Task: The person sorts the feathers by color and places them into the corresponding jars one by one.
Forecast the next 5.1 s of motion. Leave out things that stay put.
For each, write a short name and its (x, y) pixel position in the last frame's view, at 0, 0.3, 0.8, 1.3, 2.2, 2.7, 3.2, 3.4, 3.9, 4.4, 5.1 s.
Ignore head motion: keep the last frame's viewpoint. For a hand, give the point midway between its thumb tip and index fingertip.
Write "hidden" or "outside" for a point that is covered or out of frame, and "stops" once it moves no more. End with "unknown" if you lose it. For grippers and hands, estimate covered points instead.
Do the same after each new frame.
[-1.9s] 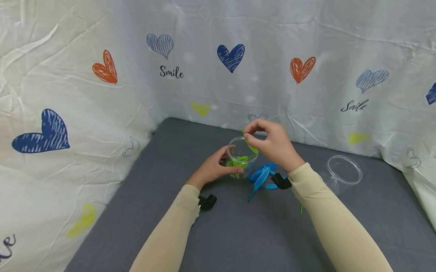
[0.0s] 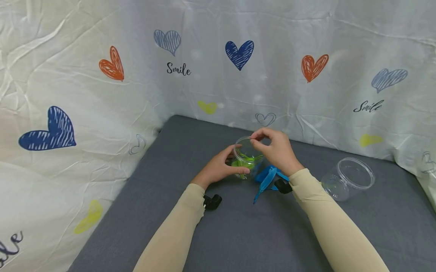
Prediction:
green feather: (318, 207) (318, 207) (318, 207) (318, 207) (328, 193) (327, 191) (326, 191) (328, 191) (311, 187) (293, 182) (275, 165)
right hand: (237, 140) (243, 142) (266, 168) (290, 198) (294, 207) (294, 206) (291, 206) (289, 205) (281, 199) (267, 180) (253, 150)

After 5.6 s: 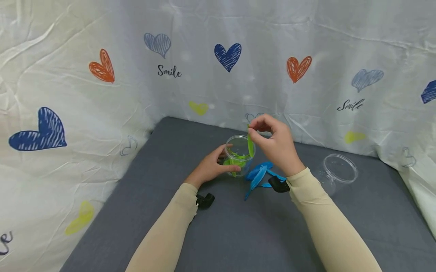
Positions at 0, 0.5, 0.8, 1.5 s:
green feather: (251, 144) (242, 147) (241, 152) (240, 160)
right hand: (235, 131) (227, 133) (225, 139) (230, 144)

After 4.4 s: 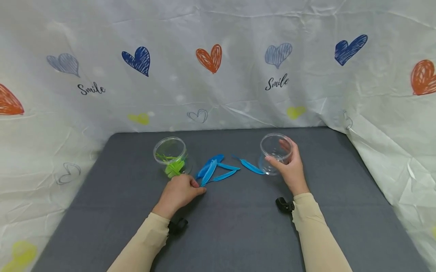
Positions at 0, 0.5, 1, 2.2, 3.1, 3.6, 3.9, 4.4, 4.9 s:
blue feather: (206, 167) (208, 167) (207, 168) (272, 144) (277, 150) (274, 159) (272, 163) stops
left hand: (190, 189) (188, 190) (184, 183) (241, 137) (252, 142) (253, 141) (248, 139) (231, 148) (225, 157)

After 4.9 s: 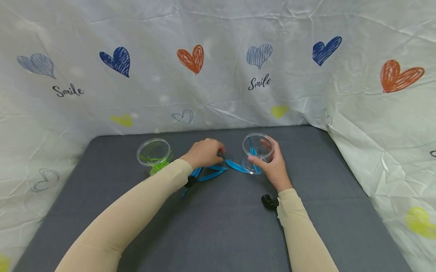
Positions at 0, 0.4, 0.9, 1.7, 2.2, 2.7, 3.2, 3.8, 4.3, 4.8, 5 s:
blue feather: (236, 166) (236, 166) (235, 167) (216, 146) (222, 134) (245, 144) (251, 151) (250, 158) stops
left hand: (211, 157) (209, 159) (209, 161) (189, 141) (194, 128) (217, 135) (227, 143) (231, 142) (212, 144) (196, 157) (192, 158)

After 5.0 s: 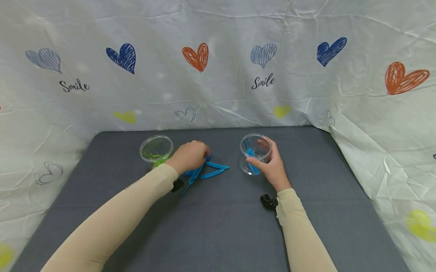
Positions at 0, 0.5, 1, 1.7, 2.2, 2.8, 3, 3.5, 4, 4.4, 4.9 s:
blue feather: (217, 165) (217, 165) (216, 166) (218, 155) (219, 139) (239, 131) (247, 138) (251, 148) (255, 151) (255, 155) hidden
left hand: (195, 156) (191, 158) (191, 157) (194, 150) (196, 131) (215, 124) (222, 127) (231, 135) (240, 136) (227, 135) (194, 157)

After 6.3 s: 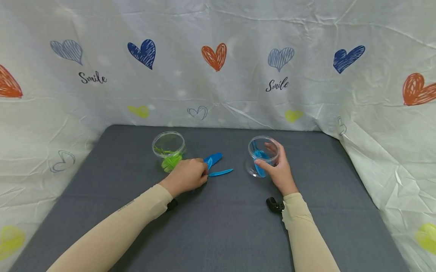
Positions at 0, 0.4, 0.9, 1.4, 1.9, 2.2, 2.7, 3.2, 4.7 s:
blue feather: (221, 172) (222, 169) (223, 154) (237, 141) (256, 143) (260, 146) (262, 152) (261, 157) hidden
left hand: (193, 175) (194, 171) (193, 158) (207, 144) (224, 139) (232, 138) (239, 141) (231, 142) (182, 189)

